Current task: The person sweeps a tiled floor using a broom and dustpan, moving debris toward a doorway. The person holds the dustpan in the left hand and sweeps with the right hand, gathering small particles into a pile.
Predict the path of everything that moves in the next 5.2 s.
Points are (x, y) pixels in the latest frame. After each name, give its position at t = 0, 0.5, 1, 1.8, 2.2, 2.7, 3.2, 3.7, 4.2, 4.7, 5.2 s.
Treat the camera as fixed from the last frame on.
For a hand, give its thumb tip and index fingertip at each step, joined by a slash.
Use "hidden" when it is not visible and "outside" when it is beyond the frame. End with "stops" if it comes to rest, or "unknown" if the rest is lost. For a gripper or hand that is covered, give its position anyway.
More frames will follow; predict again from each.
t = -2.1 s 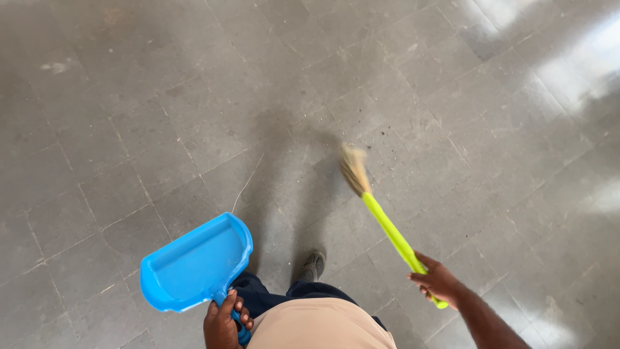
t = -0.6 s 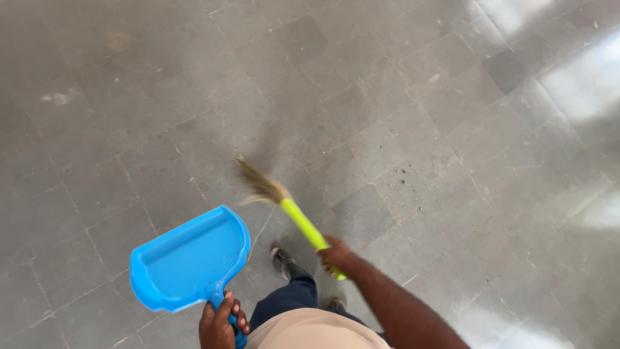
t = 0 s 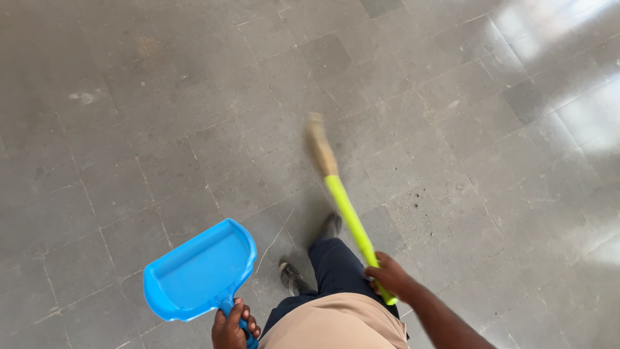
blue plastic dustpan: (201, 273) (205, 208) (226, 153) (211, 143) (214, 63) (156, 31) outside outside outside outside outside
grass broom with lime-green handle: (347, 209) (329, 168) (334, 142) (388, 111) (285, 90) (319, 72) (321, 18) (341, 11) (427, 33) outside (450, 21)
left hand: (240, 300)/(239, 302) (243, 234)/(240, 237) (265, 172)/(265, 178) (250, 158)/(250, 163) (244, 82)/(245, 89) (190, 53)/(191, 60) (217, 23)/(217, 30) outside outside outside outside
right hand: (363, 267)/(367, 258) (350, 202)/(350, 198) (366, 182)/(370, 170) (387, 136)/(388, 139) (316, 121)/(319, 112) (323, 97)/(325, 101) (316, 51)/(330, 51) (343, 32)/(348, 37) (404, 42)/(410, 51) outside (429, 21)/(426, 30)

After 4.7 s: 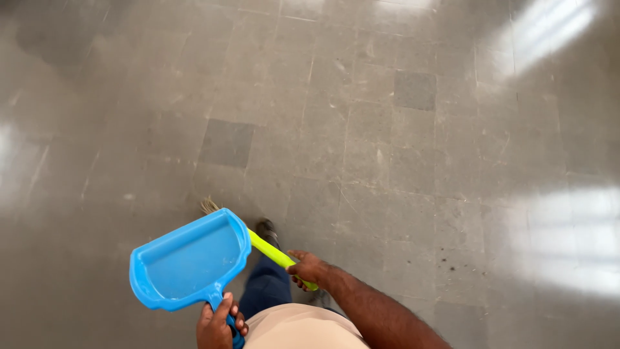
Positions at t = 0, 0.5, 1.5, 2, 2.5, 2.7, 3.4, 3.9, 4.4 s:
blue plastic dustpan: (192, 264) (181, 166) (305, 95) (386, 68) (469, 44) (487, 37) (475, 49) (485, 70) (543, 102)
grass broom with lime-green handle: (263, 246) (368, 198) (425, 142) (405, 174) (472, 179) (438, 202) (460, 161) (408, 216) (477, 189)
left hand: (226, 294)/(226, 295) (204, 199)/(204, 203) (314, 129)/(310, 131) (383, 96)/(377, 101) (446, 60)/(441, 64) (463, 50)/(457, 52) (449, 56)/(443, 57) (458, 75)/(453, 76) (514, 106)/(505, 106)
right hand: (288, 270)/(290, 252) (360, 229)/(362, 230) (409, 165)/(415, 169) (414, 202)/(414, 210) (424, 182)/(438, 204) (383, 170)/(386, 196) (428, 152)/(423, 162) (382, 179)/(374, 192) (448, 173)/(448, 190)

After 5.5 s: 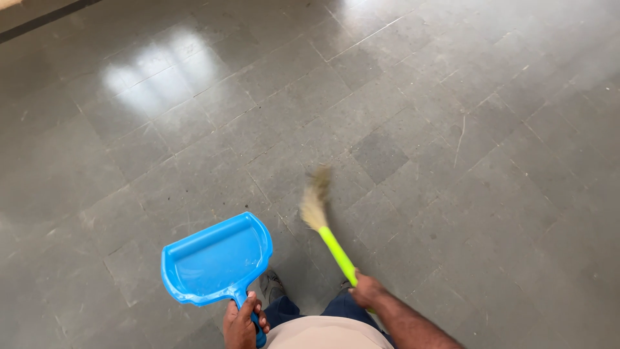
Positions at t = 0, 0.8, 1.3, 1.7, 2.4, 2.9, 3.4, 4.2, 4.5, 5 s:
blue plastic dustpan: (218, 264) (195, 264) (202, 252) (210, 239) (279, 181) (276, 219) (289, 232) (329, 308) (334, 293) (390, 211)
grass broom with lime-green handle: (328, 238) (337, 288) (304, 238) (398, 261) (431, 185) (393, 202) (389, 172) (392, 214) (483, 201) (444, 198)
left hand: (252, 293)/(253, 297) (225, 292)/(225, 298) (230, 282)/(229, 288) (238, 270)/(237, 274) (307, 212)/(303, 217) (311, 242)/(306, 245) (328, 250)/(327, 256) (367, 324)/(368, 327) (373, 310)/(373, 314) (423, 230)/(422, 236)
right hand: (351, 291)/(359, 268) (349, 339)/(359, 327) (319, 297)/(333, 274) (389, 307)/(401, 298) (437, 243)/(454, 225) (413, 242)/(418, 230) (421, 223)/(424, 204) (428, 262)/(430, 240) (492, 258)/(501, 243) (484, 233)/(478, 220)

